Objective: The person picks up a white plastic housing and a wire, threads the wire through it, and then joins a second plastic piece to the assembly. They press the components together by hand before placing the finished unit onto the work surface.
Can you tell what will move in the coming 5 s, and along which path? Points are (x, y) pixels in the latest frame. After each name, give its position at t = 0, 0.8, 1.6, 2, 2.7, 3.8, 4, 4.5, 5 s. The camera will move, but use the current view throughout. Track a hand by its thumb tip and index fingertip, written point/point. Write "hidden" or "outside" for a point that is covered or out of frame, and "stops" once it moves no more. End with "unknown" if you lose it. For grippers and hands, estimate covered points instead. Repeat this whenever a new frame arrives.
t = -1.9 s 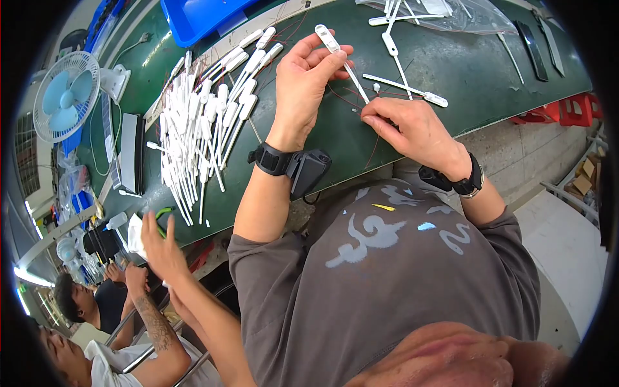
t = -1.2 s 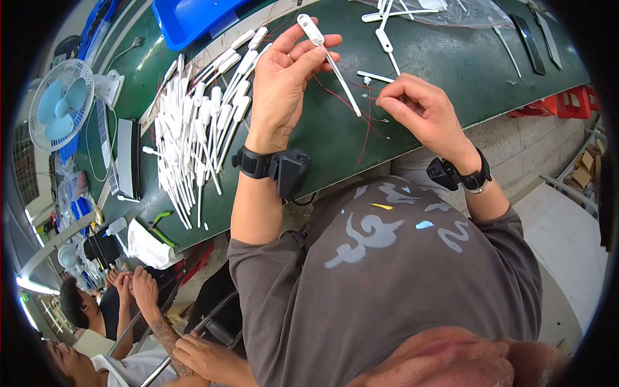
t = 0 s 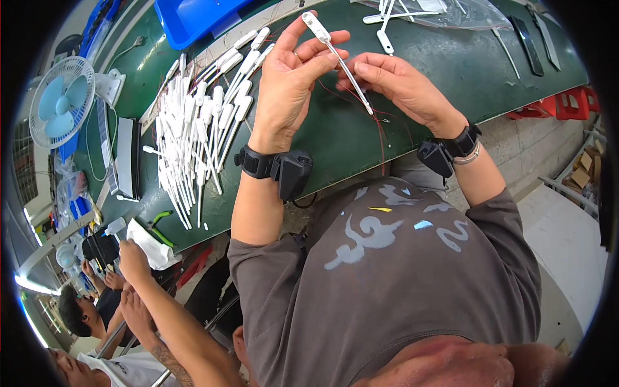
white plastic housing with long stem: (338, 58) (347, 77) (346, 45) (332, 40) (334, 36) (353, 40) (351, 47) (371, 40) (380, 32)
thin red wire: (339, 93) (365, 100) (375, 102) (362, 90) (359, 78) (364, 62) (364, 63) (365, 65) (367, 67)
left hand: (335, 55)/(313, 17) (350, 75)/(335, 32) (352, 64)/(346, 45) (344, 55)/(344, 48) (347, 61)/(342, 41) (355, 71)/(336, 35) (361, 80)/(335, 16) (363, 75)/(328, 19) (361, 69)/(359, 51)
right hand: (360, 68)/(342, 75) (411, 30)/(409, 12) (361, 82)/(354, 88) (371, 92)/(364, 92) (369, 81)/(368, 76) (372, 58)/(369, 51) (363, 55)/(358, 48) (362, 54)/(365, 60) (371, 43)/(372, 48)

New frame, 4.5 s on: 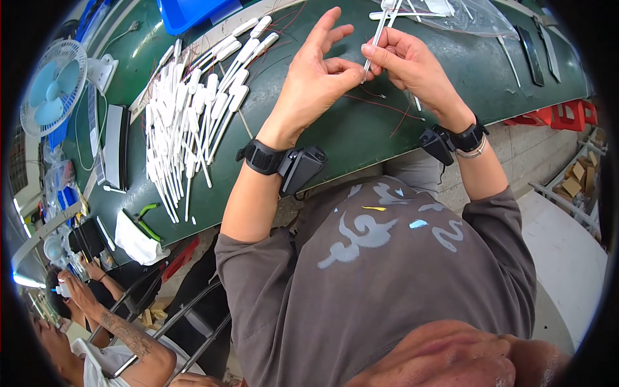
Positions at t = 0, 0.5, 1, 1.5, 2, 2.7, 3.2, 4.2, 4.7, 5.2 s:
white plastic housing with long stem: (377, 36) (387, 29) (386, 30) (386, 28) (388, 27) (389, 25) (388, 30) (398, 49) (376, 53) (376, 55)
thin red wire: (369, 61) (371, 63) (365, 67) (366, 62) (366, 62) (366, 62) (379, 55) (383, 67) stops
left hand: (367, 71)/(334, 12) (366, 64)/(364, 46) (363, 61)/(370, 56) (363, 62)/(368, 58) (365, 64)/(367, 56) (365, 64)/(367, 59) (362, 67)/(364, 65) (374, 75)/(377, 73) (368, 67)/(370, 70) unknown
right hand: (367, 49)/(369, 56) (378, 39)/(377, 44) (376, 39)/(376, 43) (372, 40)/(373, 43) (373, 41)/(375, 48) (376, 41)/(372, 40) (401, 47)/(405, 43) (395, 51)/(384, 53) (412, 63)/(409, 56) (421, 56)/(418, 40)

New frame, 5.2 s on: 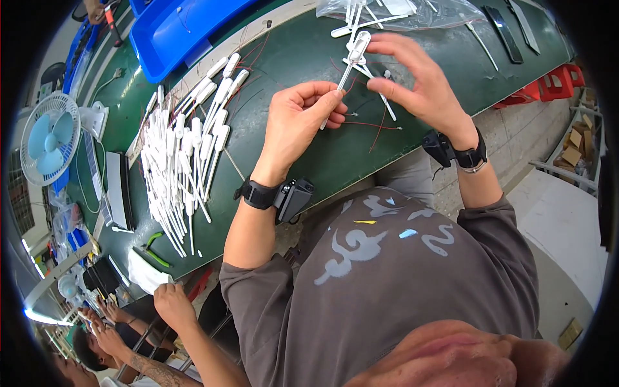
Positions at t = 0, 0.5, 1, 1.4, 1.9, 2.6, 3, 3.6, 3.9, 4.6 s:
white plastic housing with long stem: (341, 74) (341, 76) (340, 77) (348, 76) (349, 74) (344, 72) (331, 68) (315, 62) (305, 59) (306, 63)
thin red wire: (352, 84) (349, 85) (351, 88) (354, 84) (379, 58) (379, 57) (382, 42) (375, 22) (377, 30) (314, 65)
right hand: (383, 66)/(378, 51) (367, 88)/(356, 76) (366, 89)/(359, 79) (373, 81)/(370, 71) (405, 53)/(397, 46) (403, 65)/(397, 56) (425, 43)/(420, 36) (427, 23)/(419, 19) (425, 31)/(417, 25) (343, 65)/(332, 54)

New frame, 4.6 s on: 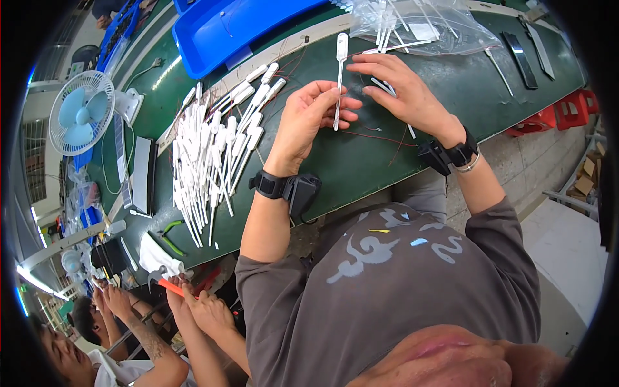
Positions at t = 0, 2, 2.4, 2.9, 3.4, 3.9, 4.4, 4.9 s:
white plastic housing with long stem: (339, 79) (96, 187) (89, 235) (107, 237) hidden hidden hidden hidden
white plastic housing with long stem: (387, 90) (387, 90) (387, 90) (387, 90) (387, 90) (387, 90) (387, 90) (420, 113)
left hand: (338, 88)/(344, 91) (99, 191)/(98, 181) (90, 231)/(88, 225) (107, 230)/(104, 224) (137, 229)/(134, 225) (130, 212)/(131, 213) (349, 118)/(352, 109) (406, 104)/(391, 99)
right hand: (371, 84)/(363, 73) (445, 62)/(439, 52) (439, 66)/(429, 60) (438, 68)/(428, 61) (437, 70)/(426, 63) (430, 71)/(420, 66) (432, 117)/(433, 107) (425, 126)/(432, 118)

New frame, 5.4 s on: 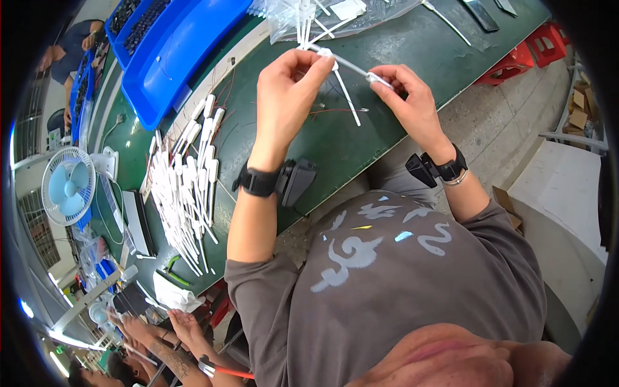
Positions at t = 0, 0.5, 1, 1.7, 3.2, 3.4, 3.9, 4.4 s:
white plastic housing with long stem: (352, 66) outside outside outside (329, 68) (326, 73) (319, 80) (321, 81)
thin wire with small white LED piece: (324, 54) (325, 89) (293, 80) hidden (331, 117) stops
left hand: (334, 66)/(326, 73) (330, 93)/(323, 100) (304, 79)/(303, 79) (303, 87)/(299, 82) (281, 50)/(283, 51) (279, 51)/(283, 51) (283, 49)/(285, 60) (302, 50)/(296, 62)
right hand: (375, 89)/(377, 81) (422, 42)/(412, 30) (438, 37)/(434, 26) (451, 36)/(444, 19) (363, 95)/(358, 84) (357, 101)/(356, 90) (353, 108)/(350, 96) (328, 67)/(312, 67)

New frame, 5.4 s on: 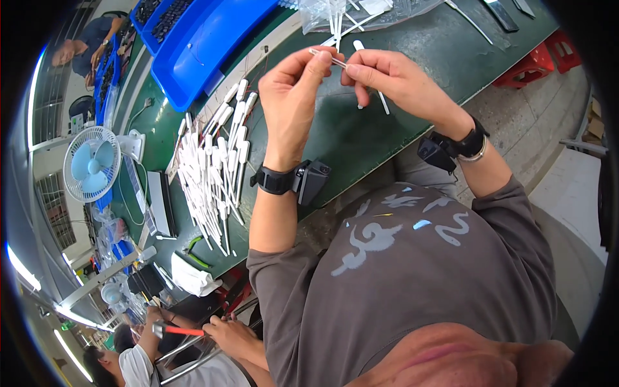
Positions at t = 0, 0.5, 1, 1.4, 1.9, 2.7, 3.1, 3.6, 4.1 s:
white plastic housing with long stem: (348, 67) (329, 53) (327, 58) (328, 59) (334, 68) (347, 110) (337, 104) (339, 109) (338, 111)
left hand: (326, 57)/(332, 52) (285, 44)/(296, 41) (280, 49)/(288, 46) (278, 52)/(287, 50) (289, 69)/(297, 67) (358, 104)/(368, 102) (347, 96)/(359, 93) (349, 103)/(360, 101) (346, 105)/(360, 103)
right hand: (354, 73)/(349, 84) (377, 69)/(362, 81) (386, 76)/(386, 87) (384, 75)/(380, 80) (389, 71)/(384, 70) (381, 88)/(387, 90) (376, 87)/(382, 82) (377, 89)/(383, 86) (374, 89)/(380, 87)

